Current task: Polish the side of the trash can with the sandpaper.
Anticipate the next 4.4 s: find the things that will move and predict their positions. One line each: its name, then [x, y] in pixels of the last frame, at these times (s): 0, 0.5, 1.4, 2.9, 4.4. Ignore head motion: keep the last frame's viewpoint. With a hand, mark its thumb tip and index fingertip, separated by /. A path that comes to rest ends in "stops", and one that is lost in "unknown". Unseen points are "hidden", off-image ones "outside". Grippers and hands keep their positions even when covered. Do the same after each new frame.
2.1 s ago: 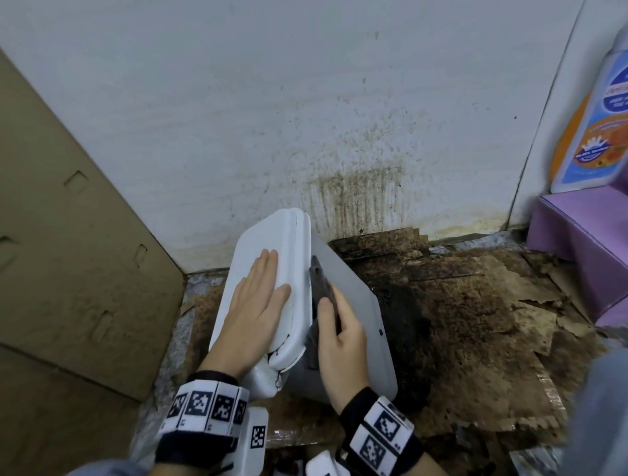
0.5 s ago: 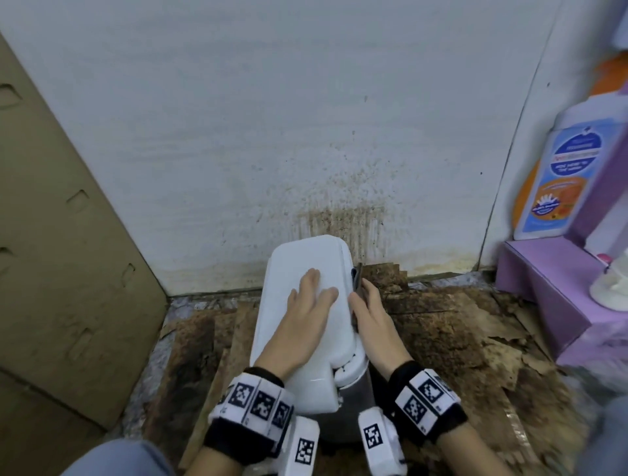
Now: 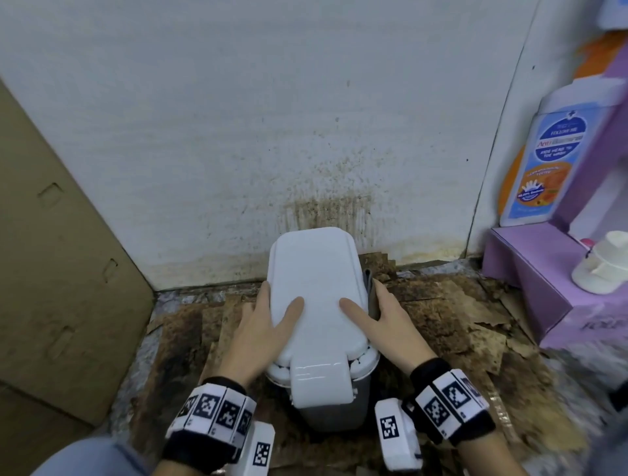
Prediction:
folded dark brown sandpaper: [371, 292] [376, 298] [382, 272] [413, 258] [414, 261]
left hand: [302, 292]/[281, 270] [311, 297]/[295, 266] [298, 293]/[275, 284] [274, 307]/[259, 270] [263, 286]/[235, 282]
right hand: [340, 298]/[351, 282] [340, 302]/[373, 277] [356, 273]/[387, 254] [381, 257]/[420, 253] [396, 259]/[413, 255]

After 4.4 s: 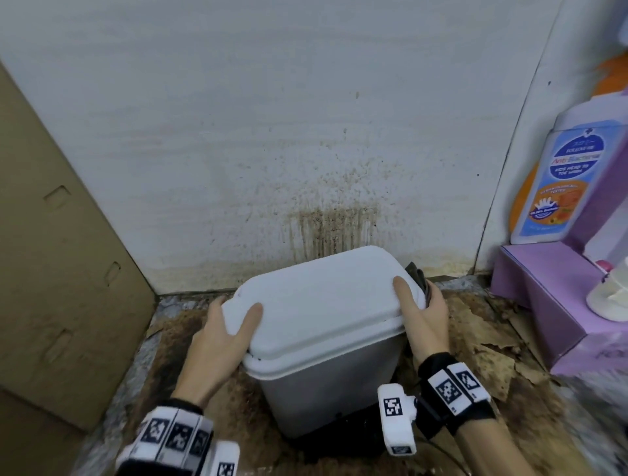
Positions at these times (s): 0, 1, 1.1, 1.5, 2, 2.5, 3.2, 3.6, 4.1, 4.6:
gray trash can with white lid: [327, 332] [326, 328] [328, 327] [279, 320] [265, 315] [260, 320] [253, 316] [249, 316] [247, 318] [243, 318]
folded dark brown sandpaper: [418, 281] [421, 292] [416, 291] [360, 274] [344, 264] [285, 286] [283, 290] [321, 314] [265, 288] [311, 316]
left hand: [260, 302]/[232, 294] [253, 287]/[231, 269] [272, 287]/[253, 267] [326, 277]/[314, 244] [276, 275]/[269, 240] [257, 273]/[252, 240] [245, 273]/[242, 241] [237, 271]/[237, 241] [233, 274]/[233, 242] [224, 269]/[226, 240]
right hand: [399, 278]/[418, 273] [421, 300]/[417, 286] [416, 299]/[404, 289] [362, 278]/[347, 272] [348, 265]/[346, 250] [295, 279]/[292, 250] [289, 292]/[293, 263] [327, 316]/[329, 292] [274, 285]/[275, 252] [322, 319]/[321, 293]

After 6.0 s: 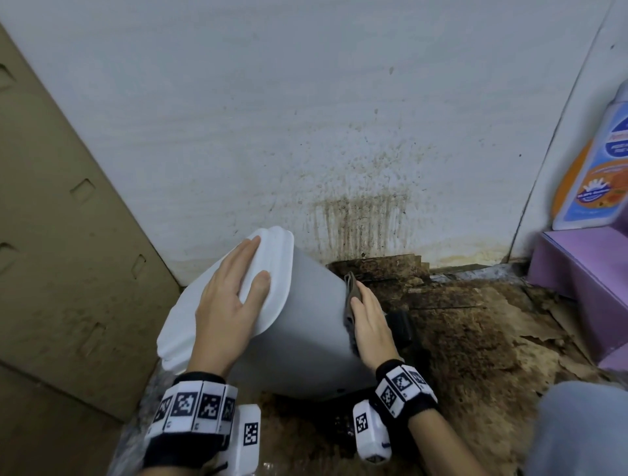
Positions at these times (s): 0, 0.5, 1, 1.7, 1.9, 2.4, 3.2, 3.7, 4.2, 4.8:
folded dark brown sandpaper: [350, 306] [310, 285] [351, 311] [351, 307] [312, 282] [340, 291] [299, 273] [332, 304] [361, 322] [347, 313]
left hand: [260, 272]/[256, 238] [267, 279]/[262, 241] [263, 271]/[260, 235] [265, 269]/[262, 234] [274, 271]/[269, 236] [259, 269]/[256, 235] [266, 271]/[263, 237] [256, 269]/[253, 236] [269, 268]/[267, 234] [254, 270]/[254, 236]
right hand: [356, 299]/[355, 281] [321, 278]/[321, 250] [362, 314]/[359, 287] [359, 311]/[361, 286] [322, 283]/[324, 254] [347, 285]/[345, 269] [307, 263]/[307, 235] [342, 313]/[341, 283] [372, 326]/[371, 301] [358, 321]/[359, 292]

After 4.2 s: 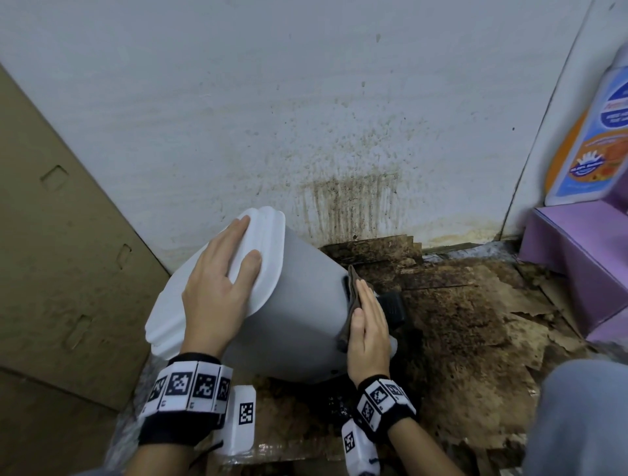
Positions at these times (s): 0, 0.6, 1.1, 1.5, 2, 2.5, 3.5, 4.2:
folded dark brown sandpaper: [350, 304] [336, 296] [276, 278] [315, 292] [326, 293] [285, 259] [341, 265] [291, 229]
left hand: [249, 252]/[246, 217] [233, 255]/[233, 219] [235, 254]/[234, 219] [225, 256]/[224, 219] [231, 256]/[230, 219] [243, 256]/[240, 218] [252, 259]/[247, 219] [252, 254]/[263, 220]
right hand: [361, 308]/[360, 283] [346, 303]/[347, 275] [277, 293]/[283, 250] [316, 308]/[322, 273] [331, 305]/[337, 275] [288, 266]/[293, 234] [346, 264]/[338, 255] [275, 242]/[286, 208]

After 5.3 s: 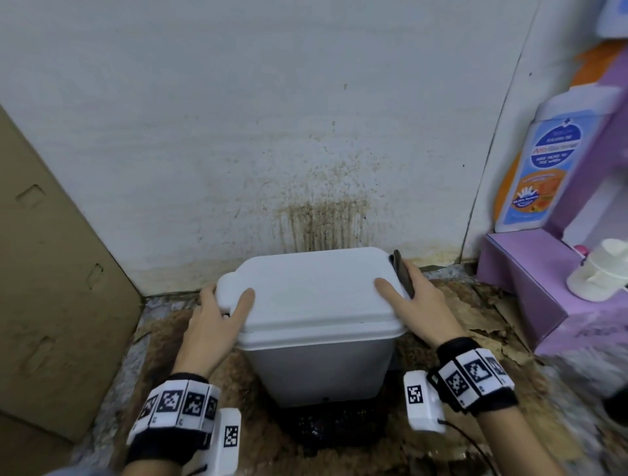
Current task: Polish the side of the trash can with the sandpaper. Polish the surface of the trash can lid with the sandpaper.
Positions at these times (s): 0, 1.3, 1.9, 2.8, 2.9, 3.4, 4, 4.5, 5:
folded dark brown sandpaper: [401, 273] [319, 298] [337, 301] [366, 306] [373, 305] [319, 310] [371, 305] [306, 312] [362, 305]
right hand: [379, 278]/[394, 253] [333, 313]/[314, 294] [361, 301]/[333, 297] [383, 315]/[358, 288] [389, 316]/[364, 288] [334, 323]/[314, 294] [383, 318]/[360, 288] [318, 328]/[304, 289] [379, 313]/[353, 282]

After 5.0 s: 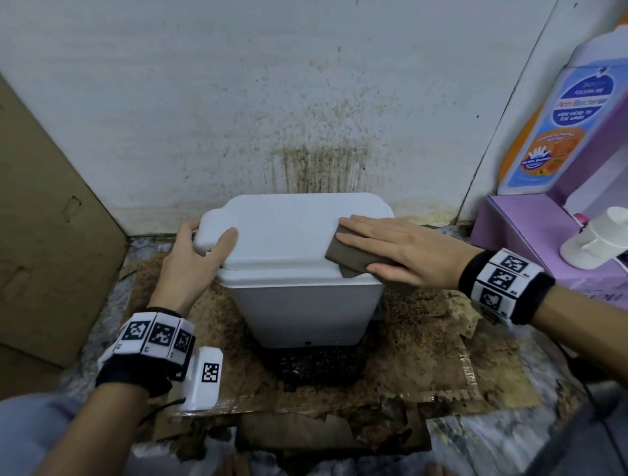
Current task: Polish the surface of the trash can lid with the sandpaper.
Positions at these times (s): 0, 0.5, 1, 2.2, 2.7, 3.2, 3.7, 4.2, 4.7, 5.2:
folded dark brown sandpaper: [351, 253] [332, 253] [330, 255] [290, 255] [347, 251] [364, 237] [369, 231] [356, 238] [354, 249] [357, 249]
right hand: [368, 262]/[344, 228] [338, 266]/[319, 229] [346, 263]/[320, 230] [304, 267]/[285, 234] [359, 261]/[335, 228] [377, 248]/[356, 220] [382, 230]/[361, 207] [372, 250]/[350, 218] [369, 260]/[344, 225] [367, 264]/[338, 234]

